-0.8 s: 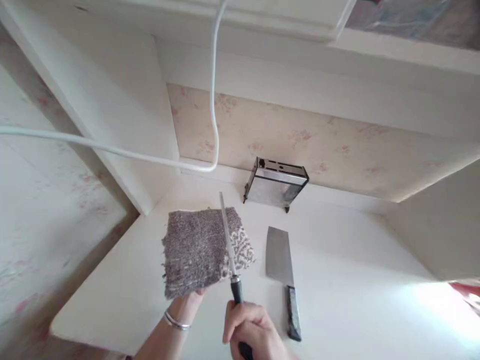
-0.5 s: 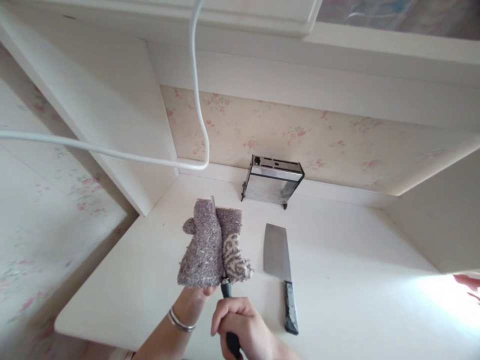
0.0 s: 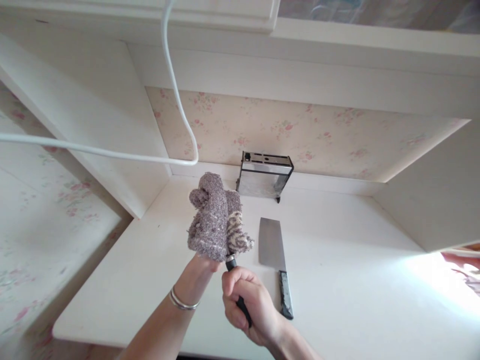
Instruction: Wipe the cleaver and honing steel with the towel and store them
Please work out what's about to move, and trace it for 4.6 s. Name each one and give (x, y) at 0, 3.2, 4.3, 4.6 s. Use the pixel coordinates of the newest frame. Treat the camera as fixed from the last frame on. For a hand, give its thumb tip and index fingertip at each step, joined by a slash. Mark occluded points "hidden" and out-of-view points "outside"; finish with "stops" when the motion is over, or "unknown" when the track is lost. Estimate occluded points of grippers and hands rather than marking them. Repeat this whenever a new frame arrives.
gray patterned towel: (216, 220) (260, 275) (330, 269) (330, 269)
black-handled honing steel: (230, 260) (244, 266) stops
left hand: (214, 213)/(227, 211) (245, 258)/(257, 270) (237, 244)/(240, 251) (235, 248)/(239, 253)
right hand: (227, 289)/(231, 291) (293, 262)/(285, 250) (303, 298)/(283, 292) (303, 293)/(286, 289)

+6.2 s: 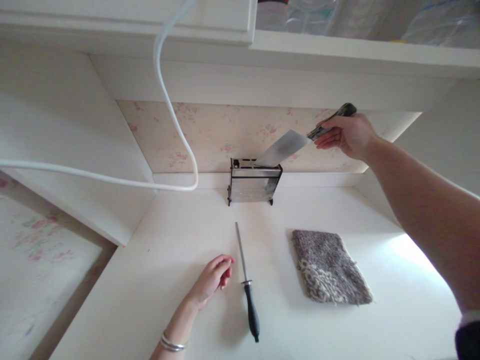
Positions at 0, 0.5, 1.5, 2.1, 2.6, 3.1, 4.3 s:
black-handled honing steel: (247, 281) (247, 281) (246, 280) (253, 261) (243, 200) (232, 130) (266, 116)
steel cleaver: (299, 141) (287, 147) (277, 153) (300, 155) stops
left hand: (232, 261)/(235, 265) (232, 261)/(235, 264) (242, 286)/(255, 280) (257, 268)/(264, 270) unknown
right hand: (323, 123)/(317, 132) (300, 130)/(301, 140) (272, 163)/(276, 155) (293, 237)/(290, 236) (293, 241)/(289, 241) stops

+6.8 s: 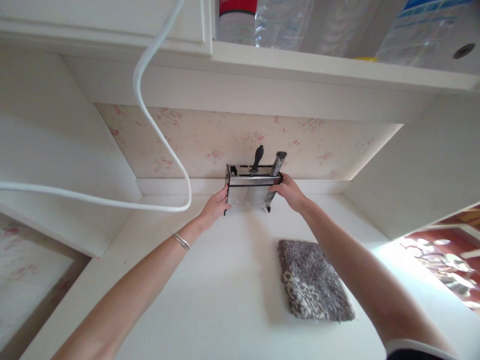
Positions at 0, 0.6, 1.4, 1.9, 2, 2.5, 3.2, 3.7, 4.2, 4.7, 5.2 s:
gray patterned towel: (314, 280) (314, 280) (318, 287) (340, 312) stops
metal knife holder: (251, 189) (303, 200) (305, 205) stops
left hand: (234, 208)/(233, 182) (284, 225)/(281, 196) (259, 264)/(260, 259) (232, 295)/(234, 302) (232, 296)/(233, 302) (228, 288)/(230, 298) stops
right hand: (270, 187)/(269, 176) (327, 199)/(325, 189) (302, 272)/(304, 255) (325, 285)/(323, 270) (305, 276)/(301, 268) (219, 275)/(213, 283) (221, 276)/(215, 284) stops

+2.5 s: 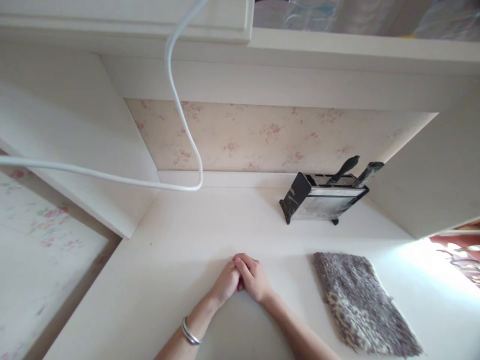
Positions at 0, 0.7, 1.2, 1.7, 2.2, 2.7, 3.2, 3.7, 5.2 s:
metal knife holder: (323, 198) (323, 198) (323, 198) (323, 198) (323, 198) (323, 198) (323, 198) (323, 198) (288, 195)
right hand: (237, 258)/(231, 265) (239, 259)/(233, 267) (240, 258)/(233, 267) (239, 258)/(234, 267) (239, 258)/(234, 267) (239, 258)/(234, 268) (239, 258)/(234, 268) (239, 258)/(234, 268) (327, 183)/(322, 181)

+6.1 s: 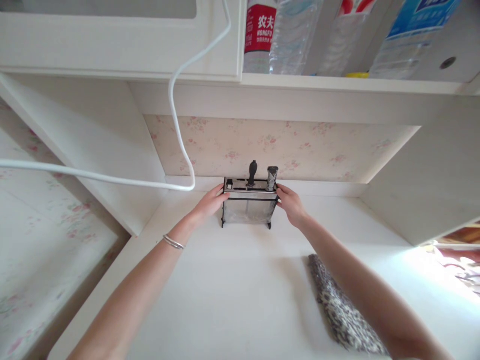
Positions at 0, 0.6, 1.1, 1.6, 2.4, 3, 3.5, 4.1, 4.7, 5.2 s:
black-handled honing steel: (251, 182) (251, 179) (252, 138) (215, 159) (152, 255) (146, 275) stops
steel cleaver: (271, 180) (271, 180) (271, 180) (271, 178) (275, 152) (177, 253) (181, 265) (185, 264) stops
left hand: (229, 193)/(229, 184) (259, 171)/(255, 165) (259, 115)/(258, 99) (201, 156)/(181, 138) (147, 280)/(138, 279) (142, 304)/(135, 300) (139, 305)/(134, 296) (140, 302)/(136, 295) (186, 243)/(190, 236) (222, 191)/(221, 185)

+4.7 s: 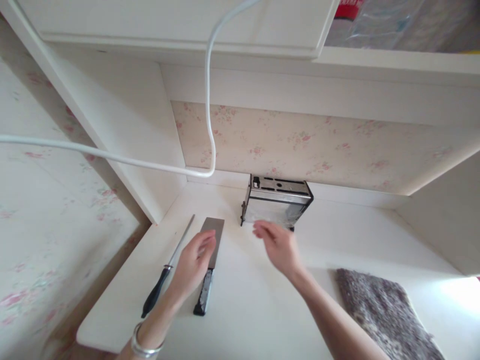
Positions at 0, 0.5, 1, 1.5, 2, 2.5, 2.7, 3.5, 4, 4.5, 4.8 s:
gray patterned towel: (379, 316) (379, 316) (379, 316) (379, 316) (379, 316) (382, 312) (385, 319) (236, 262) stops
black-handled honing steel: (168, 267) (168, 267) (168, 267) (168, 267) (168, 267) (168, 267) (168, 267) (168, 267) (169, 266) (175, 258) (178, 255)
steel cleaver: (209, 260) (209, 260) (209, 260) (209, 260) (209, 260) (209, 260) (206, 260) (200, 253) stops
metal knife holder: (275, 201) (273, 200) (235, 181) (217, 179) stops
left hand: (212, 241)/(215, 233) (251, 190)/(247, 182) (210, 171)/(210, 166) (196, 166)/(197, 163) (195, 167)/(197, 166) (203, 275)/(201, 264) (214, 295)/(207, 276) (201, 282)/(205, 267) (168, 287)/(170, 274) (168, 276)/(173, 263) (183, 277)/(186, 270)
right hand: (262, 230)/(255, 227) (305, 194)/(297, 193) (258, 173)/(252, 174) (242, 170)/(237, 172) (241, 172)/(245, 167) (342, 297)/(341, 278) (361, 324)/(357, 304) (230, 251)/(229, 244) (246, 281)/(239, 268) (247, 281)/(241, 267) (252, 283)/(247, 270)

